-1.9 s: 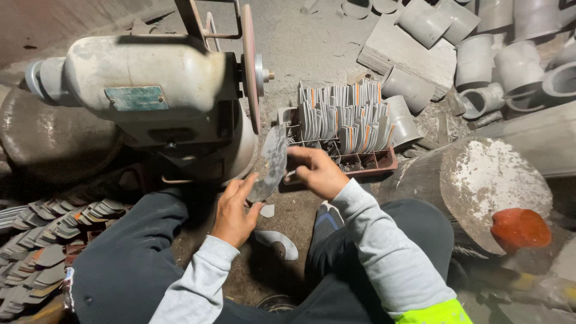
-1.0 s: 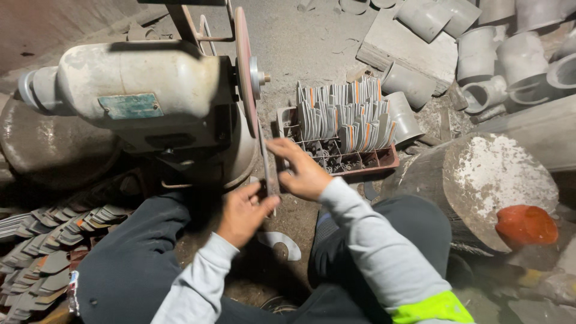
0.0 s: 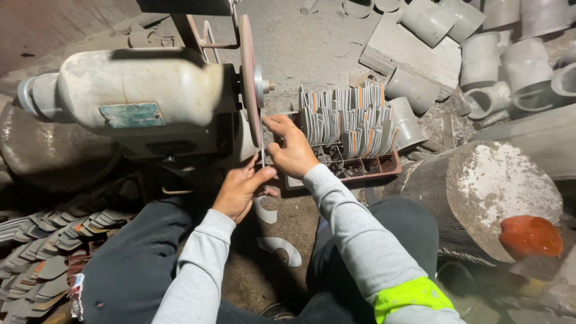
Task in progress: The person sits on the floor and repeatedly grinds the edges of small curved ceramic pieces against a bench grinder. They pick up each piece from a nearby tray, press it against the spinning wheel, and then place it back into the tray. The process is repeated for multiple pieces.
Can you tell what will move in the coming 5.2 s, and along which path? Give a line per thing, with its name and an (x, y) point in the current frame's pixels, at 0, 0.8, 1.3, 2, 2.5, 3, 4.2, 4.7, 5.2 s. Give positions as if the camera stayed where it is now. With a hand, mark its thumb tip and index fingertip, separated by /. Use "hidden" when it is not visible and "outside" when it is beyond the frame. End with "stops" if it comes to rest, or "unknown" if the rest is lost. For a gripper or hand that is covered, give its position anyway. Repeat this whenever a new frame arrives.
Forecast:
mottled grey curved piece: (262, 148) (266, 167) (271, 190) (268, 245) (277, 247) (285, 248) stops
light grey curved piece: (264, 211) (264, 211) (264, 211) (264, 211) (247, 196) (240, 202) (269, 156) (273, 163) (266, 147)
left hand: (271, 171)/(273, 157) (277, 203)/(274, 172) (252, 219)/(259, 179) (232, 224)/(219, 190) (233, 224)/(222, 194) (237, 220)/(226, 193) (279, 189)/(280, 174) (279, 198)/(279, 174) (272, 174)/(277, 163)
right hand: (274, 144)/(263, 117) (283, 168)/(269, 143) (293, 177)/(285, 171) (281, 240)/(280, 231) (267, 220)/(266, 211) (286, 175)/(278, 170) (280, 151)/(266, 128) (284, 164)/(275, 140) (279, 144)/(267, 118)

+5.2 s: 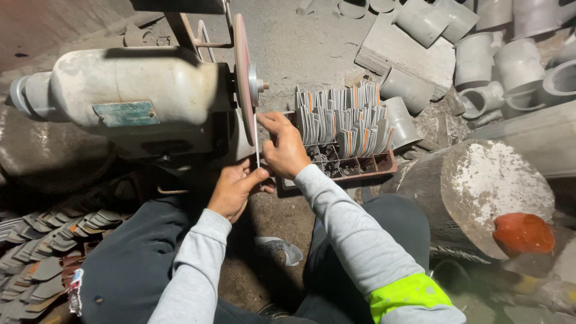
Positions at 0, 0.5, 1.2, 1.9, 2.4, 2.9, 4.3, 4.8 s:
light grey curved piece: (256, 144) (276, 178) (256, 140) (279, 199) (260, 142) (261, 175) (260, 248) hidden
left hand: (264, 172)/(270, 161) (267, 208)/(254, 177) (260, 166)/(267, 166) (286, 226)/(264, 176) (269, 168)/(270, 152) (280, 213)/(271, 178) (255, 233)/(243, 206) (251, 237)/(240, 212)
right hand: (272, 142)/(259, 115) (288, 159)/(281, 146) (270, 142)/(258, 116) (295, 177)/(290, 159) (273, 145)/(259, 118) (282, 172)/(262, 151) (276, 243)/(274, 235) (269, 247)/(276, 236)

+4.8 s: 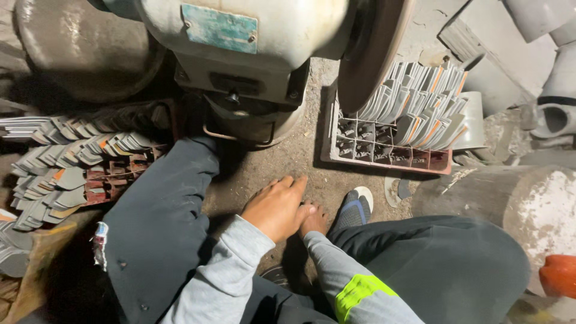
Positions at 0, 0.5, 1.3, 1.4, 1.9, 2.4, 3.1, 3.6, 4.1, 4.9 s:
small stack of grey curved pieces: hidden (295, 219) (311, 164) (328, 176) (325, 169) (339, 165) (420, 123) (415, 114) (423, 114) (417, 117)
left hand: (311, 209)/(303, 178) (311, 205)/(305, 175) (307, 151)/(299, 153) (319, 160)/(320, 149) (302, 137)/(314, 141) (348, 164)/(340, 146) (352, 177)/(342, 150) (353, 184)/(343, 158) (356, 187)/(346, 157) (349, 170)/(344, 145)
right hand: (297, 215)/(306, 205) (304, 216)/(308, 203) (320, 188)/(331, 169) (326, 200)/(341, 182) (350, 200)/(336, 172) (350, 197)/(356, 177) (419, 132)/(431, 123) (412, 129)/(422, 121) (418, 126)/(426, 123) (415, 123)/(427, 118)

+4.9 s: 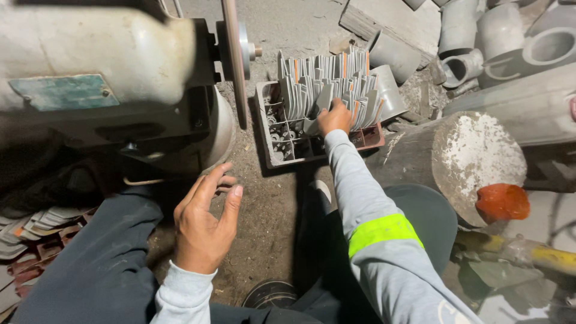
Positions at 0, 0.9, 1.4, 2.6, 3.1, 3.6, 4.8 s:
left hand: (238, 189)/(226, 166) (247, 195)/(235, 171) (231, 210)/(213, 176) (81, 198)/(41, 189) (52, 205)/(43, 196) (53, 215)/(33, 201) (81, 166)/(86, 172)
right hand: (323, 113)/(331, 104) (322, 126)/(326, 122) (302, 137)/(316, 128) (48, 185)/(63, 195) (32, 186)/(71, 164) (68, 192)/(88, 166) (61, 217)/(68, 181)

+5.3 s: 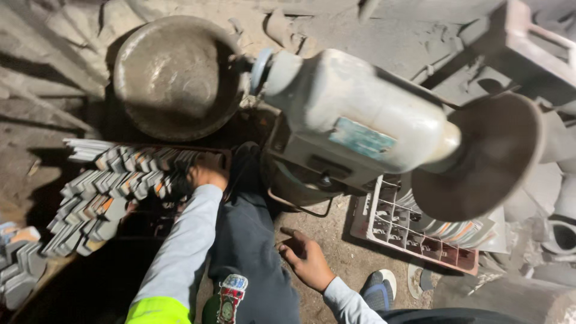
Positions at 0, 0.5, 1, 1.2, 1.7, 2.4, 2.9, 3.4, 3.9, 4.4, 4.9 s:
thick stack of grey curved pieces: (184, 171) (184, 170) (187, 159) (193, 168) outside (383, 291) (388, 320) (355, 294) (329, 243) (330, 245) (337, 266)
grey curved piece: hidden hidden hidden hidden hidden hidden hidden hidden hidden (331, 237) (373, 232)
left hand: (224, 156)/(213, 158) (219, 155)/(206, 159) (212, 153)/(214, 140) (200, 162)/(184, 137) outside (377, 256)/(370, 244) (379, 266)/(381, 263) (341, 251)/(345, 247) (335, 300)/(325, 273) (334, 303)/(327, 267) (367, 286)/(353, 242)
right hand: (284, 247)/(282, 228) (286, 248)/(280, 236) (290, 244)/(284, 232) (291, 241)/(286, 230) outside outside/(367, 306) outside outside/(343, 308) (326, 254)/(332, 248) (324, 256)/(333, 252) (366, 247)/(365, 246)

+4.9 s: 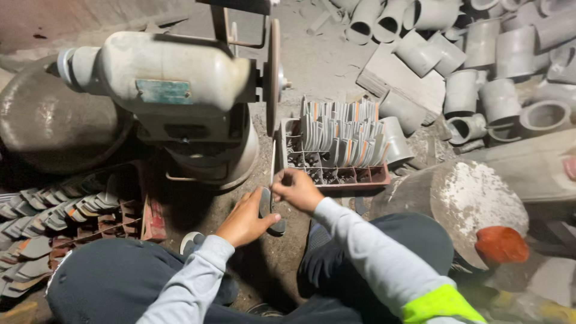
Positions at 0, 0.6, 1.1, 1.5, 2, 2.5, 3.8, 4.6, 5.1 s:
grey curved piece: (273, 171) (285, 142) (281, 140) (287, 162) (281, 137) (281, 142) (278, 148) (278, 133) (285, 160)
left hand: (277, 216)/(258, 187) (288, 177)/(285, 170) (286, 176)/(289, 159) (275, 203)/(275, 175) (278, 173)/(274, 156) (278, 190)/(283, 175) (278, 192)/(282, 176) (279, 167)/(282, 156) (274, 204)/(273, 178)
right hand: (275, 187)/(275, 187) (296, 143)/(289, 120) (294, 145)/(284, 114) (302, 163)/(295, 147) (294, 137)/(285, 112) (294, 152)/(285, 124) (291, 157)/(283, 128) (288, 142)/(280, 113) (306, 175)/(290, 159)

